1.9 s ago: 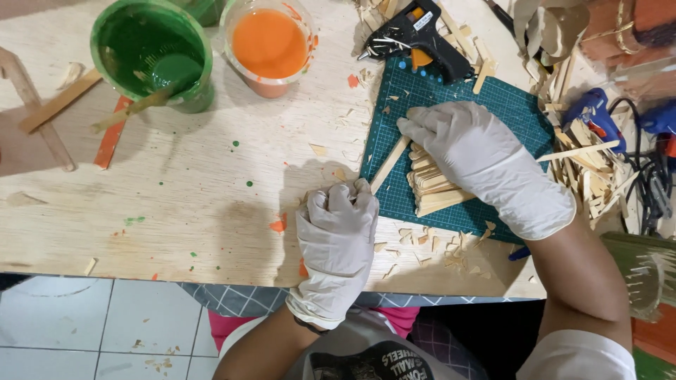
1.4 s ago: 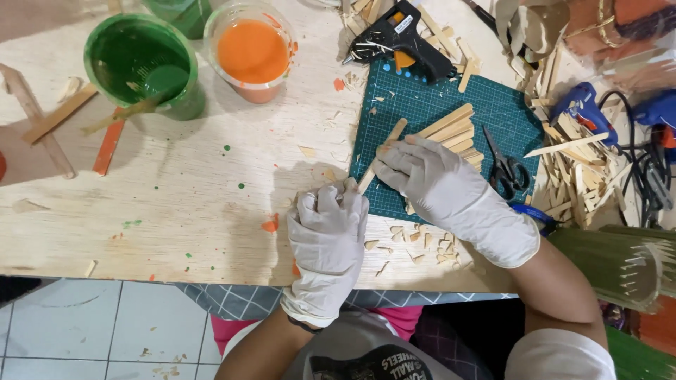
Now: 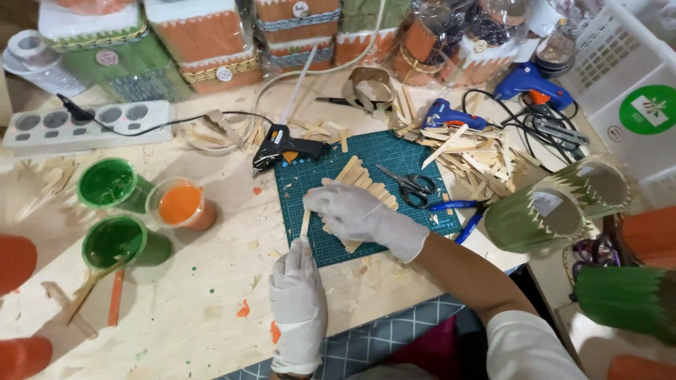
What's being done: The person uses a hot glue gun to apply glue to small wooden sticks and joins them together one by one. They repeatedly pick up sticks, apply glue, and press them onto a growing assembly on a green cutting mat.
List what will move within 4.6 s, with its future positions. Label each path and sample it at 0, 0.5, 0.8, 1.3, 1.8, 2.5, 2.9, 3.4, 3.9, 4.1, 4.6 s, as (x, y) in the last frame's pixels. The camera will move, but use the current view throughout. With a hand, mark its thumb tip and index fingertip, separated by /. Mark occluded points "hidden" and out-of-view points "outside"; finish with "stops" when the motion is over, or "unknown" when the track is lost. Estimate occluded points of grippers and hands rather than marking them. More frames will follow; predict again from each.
black hot glue gun: (285, 146) (285, 146) (285, 146) (285, 146) (285, 146) (273, 208) (262, 248) (261, 249) (262, 249) (263, 247) (267, 241)
wooden craft stick: (306, 220) (303, 222) (299, 226) (273, 258) (252, 278) stops
left hand: (308, 258)/(303, 238) (292, 269)/(294, 241) (282, 264)/(274, 243) (253, 292)/(246, 271) (248, 309)/(222, 287) (211, 318)/(190, 298) (218, 315)/(199, 299) (218, 315)/(201, 298) (216, 315)/(201, 301) (206, 318)/(194, 305) (199, 319)/(194, 309)
right hand: (326, 210)/(301, 206) (358, 212)/(351, 202) (354, 215)/(354, 206) (359, 213)/(352, 205) (284, 169)/(301, 117) (279, 226)/(279, 189) (271, 258)/(262, 226) (271, 260)/(262, 230) (274, 258)/(264, 231) (275, 255)/(265, 229) (279, 248)/(269, 222)

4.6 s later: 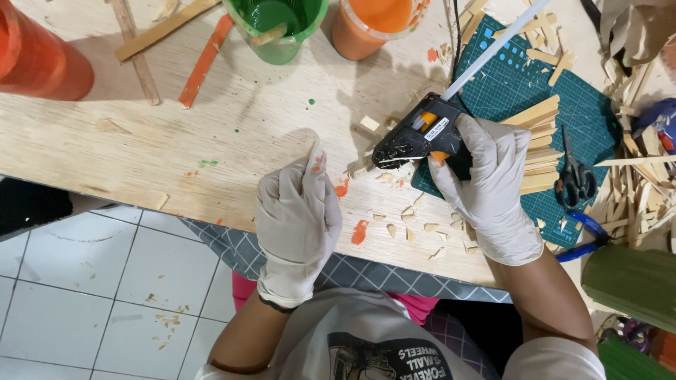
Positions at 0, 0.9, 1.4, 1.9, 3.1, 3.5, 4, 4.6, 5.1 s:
black hot glue gun: (425, 134) (455, 126) (474, 119) (488, 114) (533, 99) (517, 49) stops
wooden craft stick: hidden hidden hidden hidden hidden hidden hidden (505, 123) (478, 135)
left hand: (317, 175)/(320, 161) (320, 179)/(318, 154) (318, 176)/(316, 149) (318, 175)/(317, 147) (320, 176)/(318, 147) (324, 177)/(318, 145) (324, 176)/(320, 150) (323, 174)/(323, 145) (321, 180)/(320, 153)
right hand: (436, 154)/(461, 117) (467, 146)/(497, 115) (486, 140)/(521, 109) (500, 133)/(536, 104) (541, 115)/(588, 86) (519, 78)/(552, 43) (530, 126)/(515, 110) (522, 112)/(525, 108) (485, 121)/(533, 157)

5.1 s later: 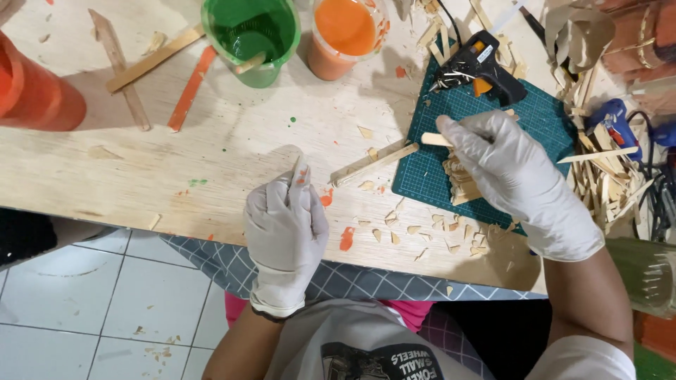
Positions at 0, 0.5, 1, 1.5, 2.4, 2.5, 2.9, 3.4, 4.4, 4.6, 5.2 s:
wooden craft stick: (444, 140) (359, 174) (358, 175) (357, 176) (362, 173) (366, 171) (380, 163) (379, 162) (375, 170) (369, 170) (353, 169)
left hand: (307, 191)/(303, 166) (312, 189)/(307, 171) (328, 193)/(326, 169) (341, 187)/(315, 170) (346, 190)/(320, 174) (345, 189)/(336, 171) (348, 192)/(318, 173) (343, 188)/(325, 167) (359, 190)/(331, 178) (358, 193)/(340, 182) (344, 197)/(325, 183)
right hand: (449, 128)/(493, 157) (376, 170)/(366, 167) (372, 174)/(362, 166) (375, 176)/(363, 167) (377, 173)/(369, 165) (387, 173)/(382, 150) (417, 144)/(410, 138) (414, 139)/(418, 132) (373, 205)/(354, 164) (384, 207)/(360, 165) (378, 201)/(359, 164)

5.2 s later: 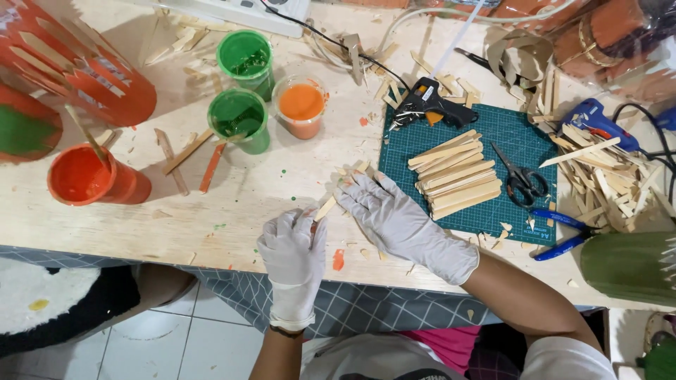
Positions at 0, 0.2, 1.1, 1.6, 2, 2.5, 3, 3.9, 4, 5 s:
black hot glue gun: (427, 103) (427, 103) (426, 101) (372, 161) (350, 175) (346, 178) (346, 179) (356, 167) (359, 165) (385, 142)
wooden craft stick: (334, 199) (341, 191) (338, 191) (327, 200) (315, 209) (312, 209) (311, 209) (319, 203) (321, 202) (335, 192)
left hand: (325, 221)/(308, 212) (328, 223)/(330, 205) (319, 231)/(299, 211) (309, 217)/(303, 211) (310, 218)/(302, 207) (306, 215)/(298, 205) (307, 216)/(298, 203) (307, 216)/(297, 206) (308, 215)/(298, 207) (310, 217)/(305, 207)
right hand: (361, 223)/(340, 195) (359, 219)/(338, 195) (429, 124)/(445, 94) (382, 182)/(392, 141) (356, 190)/(361, 155) (356, 191)/(357, 159) (359, 191)/(360, 160) (372, 178)/(373, 150) (373, 176)/(375, 148) (403, 158)/(407, 125)

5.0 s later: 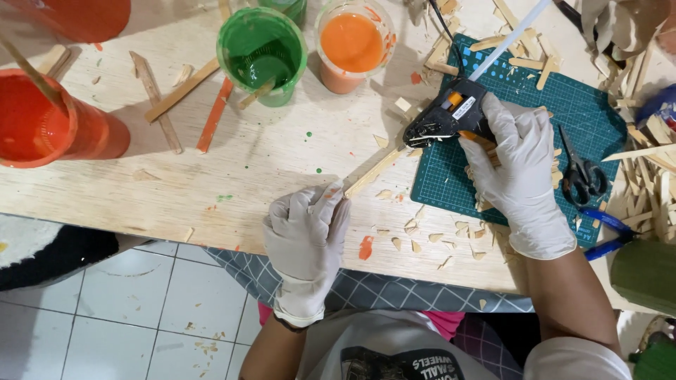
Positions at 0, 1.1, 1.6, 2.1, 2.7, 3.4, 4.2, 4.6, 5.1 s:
black hot glue gun: (451, 114) (470, 109) (502, 60) (496, 62) stops
wooden craft stick: hidden hidden hidden (482, 140) (432, 155) (358, 184) (351, 189) stops
right hand: (467, 136)/(491, 97) (488, 121)/(513, 92) (496, 91)/(536, 52) (481, 147)/(480, 121) (441, 155)/(428, 153) (375, 177)/(361, 175) (362, 179)/(359, 177) (364, 182)/(354, 181) (356, 186)/(354, 182)

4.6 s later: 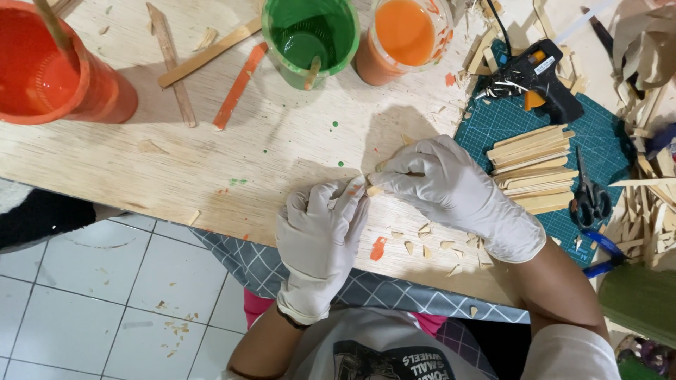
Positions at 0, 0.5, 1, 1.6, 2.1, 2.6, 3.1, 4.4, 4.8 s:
wooden craft stick: (378, 189) (378, 190) (378, 189) (381, 190) (403, 176) (402, 173) (410, 170) (419, 176) (538, 216)
left hand: (364, 195)/(361, 184) (363, 195)/(359, 186) (366, 195)/(361, 184) (375, 195)/(370, 185) (374, 197)/(371, 183) (379, 194)/(368, 181) (387, 196)/(365, 184) (367, 205)/(354, 181) (427, 211)/(420, 184)
right hand: (389, 182)/(380, 180) (383, 185)/(380, 181) (386, 186)/(384, 183) (391, 189)/(388, 182) (417, 168)/(419, 160) (417, 162)/(411, 158) (431, 153)/(432, 143) (464, 171)/(454, 164) (538, 223)/(546, 212)

